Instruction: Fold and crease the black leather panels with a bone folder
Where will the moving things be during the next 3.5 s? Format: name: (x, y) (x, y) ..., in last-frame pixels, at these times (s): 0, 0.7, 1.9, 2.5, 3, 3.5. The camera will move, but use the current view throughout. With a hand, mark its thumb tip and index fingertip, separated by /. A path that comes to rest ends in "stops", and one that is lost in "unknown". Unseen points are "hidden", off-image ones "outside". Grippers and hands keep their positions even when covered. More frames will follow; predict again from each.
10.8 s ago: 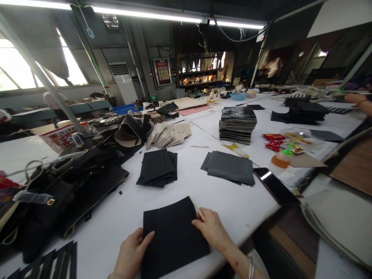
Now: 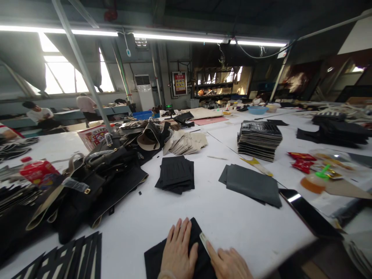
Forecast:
white bone folder: (205, 242) (219, 223) (209, 232) (208, 203) (202, 224) (209, 238)
black leather panel: (177, 254) (201, 247) (189, 237) (202, 241) (194, 244) (196, 244)
left hand: (196, 244)/(192, 223) (182, 227)/(180, 219) (195, 245)/(190, 217) (192, 236)/(183, 224) (202, 241)/(196, 221) (201, 241)/(195, 221)
right hand: (219, 263)/(204, 245) (225, 231)/(217, 214) (225, 243)/(209, 229) (213, 209)/(205, 199) (215, 242)/(202, 220) (219, 253)/(204, 225)

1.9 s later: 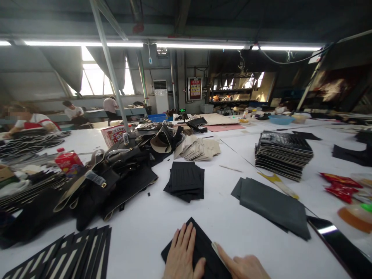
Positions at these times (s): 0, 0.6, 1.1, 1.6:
white bone folder: (217, 250) (218, 217) (210, 240) (216, 257)
black leather panel: (195, 252) (209, 259) (199, 260) (201, 262)
left hand: (200, 262)/(197, 230) (198, 250)/(190, 236) (209, 259)/(203, 235) (207, 259)/(202, 235)
right hand: (236, 268)/(217, 247) (223, 225)/(215, 212) (223, 264)/(210, 235) (227, 278)/(212, 242)

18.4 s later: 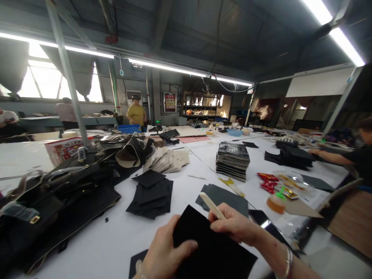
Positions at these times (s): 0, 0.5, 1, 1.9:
white bone folder: (213, 207) (210, 243) outside (191, 250)
black leather panel: (209, 248) (187, 278) outside outside

